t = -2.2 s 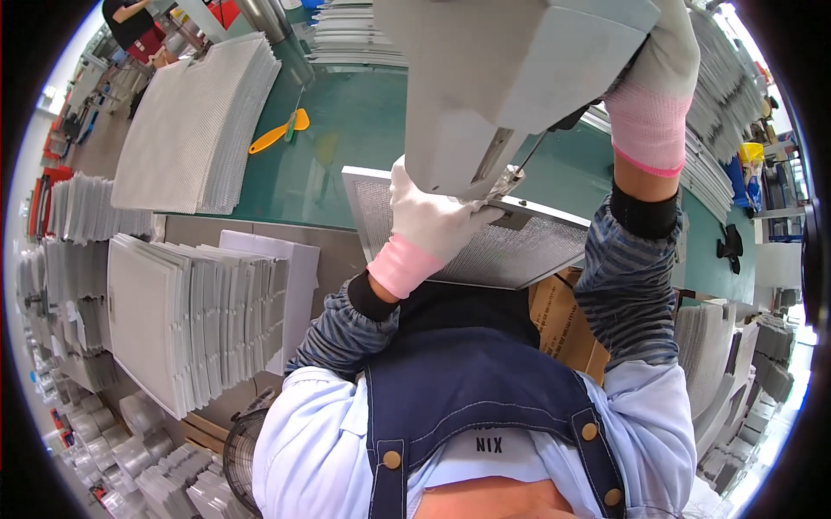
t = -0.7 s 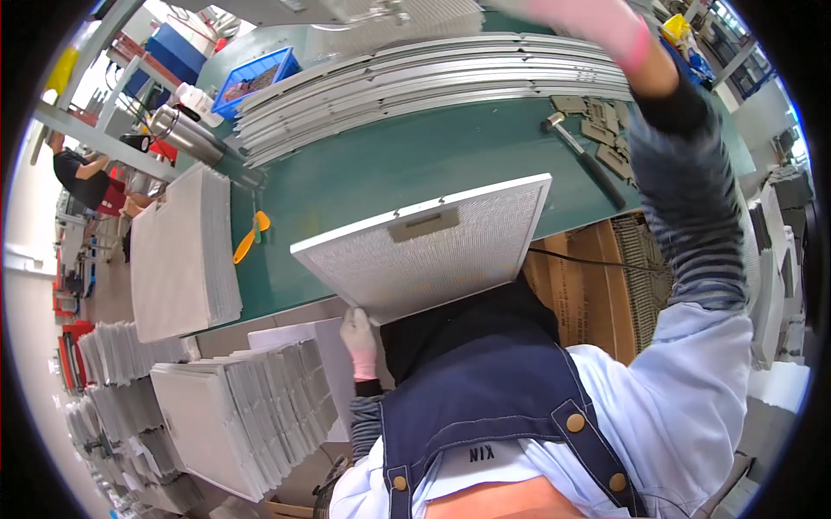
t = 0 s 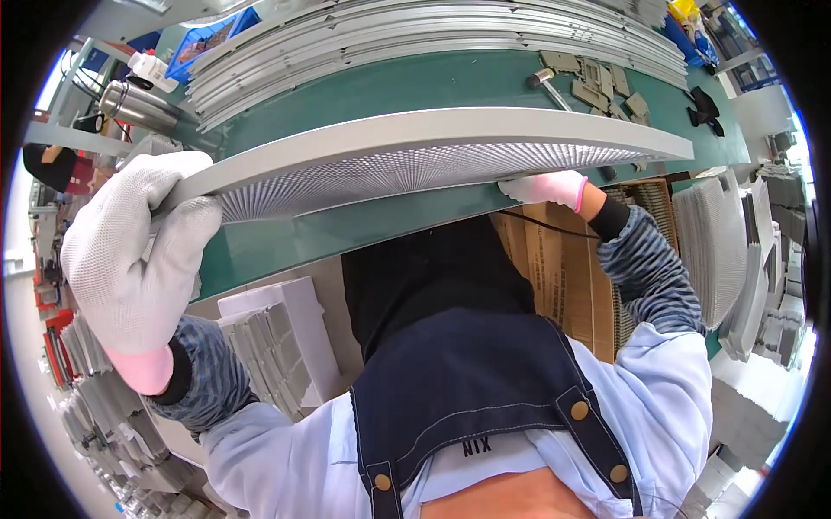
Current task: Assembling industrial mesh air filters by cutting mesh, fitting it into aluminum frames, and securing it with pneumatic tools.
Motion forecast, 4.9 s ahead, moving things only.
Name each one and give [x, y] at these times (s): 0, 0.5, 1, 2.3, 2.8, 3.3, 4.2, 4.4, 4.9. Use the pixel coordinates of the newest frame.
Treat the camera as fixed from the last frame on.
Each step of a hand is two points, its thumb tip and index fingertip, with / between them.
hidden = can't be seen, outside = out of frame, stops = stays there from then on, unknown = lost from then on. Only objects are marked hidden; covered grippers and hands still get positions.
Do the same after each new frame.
aluminum-framed mesh filter: [415, 162] [104, 331] [171, 415] hidden [168, 419] stops
fine notched mesh sheet: [127, 256] [127, 256] [127, 256] [127, 256] hidden [359, 199] [383, 207] [383, 204] [389, 188]
corrugated notched mesh sheet: outside outside outside outside [725, 31] [754, 150] [389, 199] [389, 197] [393, 188]
left hand: [206, 197]/[177, 166] [113, 446]/[107, 434] [210, 470]/[218, 470] [65, 213]/[68, 219] [65, 369]/[61, 366] [234, 181]/[249, 167] [265, 135]/[274, 119] [268, 140]/[276, 118] [261, 143]/[263, 127]
right hand: [500, 187]/[503, 183] [505, 129]/[499, 106] [503, 129]/[497, 115] unknown

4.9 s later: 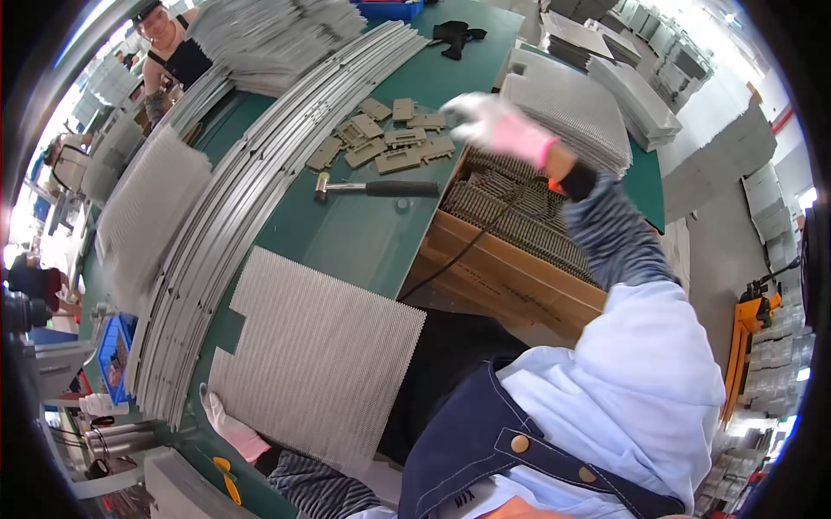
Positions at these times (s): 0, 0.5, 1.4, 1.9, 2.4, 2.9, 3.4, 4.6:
fine notched mesh sheet: [318, 357] [318, 361] [318, 361] [318, 361] [314, 359] [323, 358] [331, 356] [362, 400]
corrugated notched mesh sheet: [318, 357] [318, 361] [318, 361] [318, 361] [314, 359] [323, 358] [331, 356] [362, 400]
diamond-pattern notched mesh sheet: [567, 99] [567, 99] [564, 101] [561, 110] [402, 126] [314, 378] [315, 374] [332, 432]
left hand: [215, 399]/[207, 386] [206, 405]/[202, 391] [204, 406]/[202, 391] [212, 393]/[210, 375] [200, 388]/[201, 372] [200, 402]/[205, 379] [211, 383]/[210, 369] [235, 469]/[217, 459]
right hand: [455, 131]/[446, 108] [572, 120]/[567, 95] [583, 104]/[581, 92] [549, 136]/[547, 100] [552, 39]/[525, 24] [330, 274]/[316, 268] [331, 266]/[322, 257] [481, 354]/[449, 352]

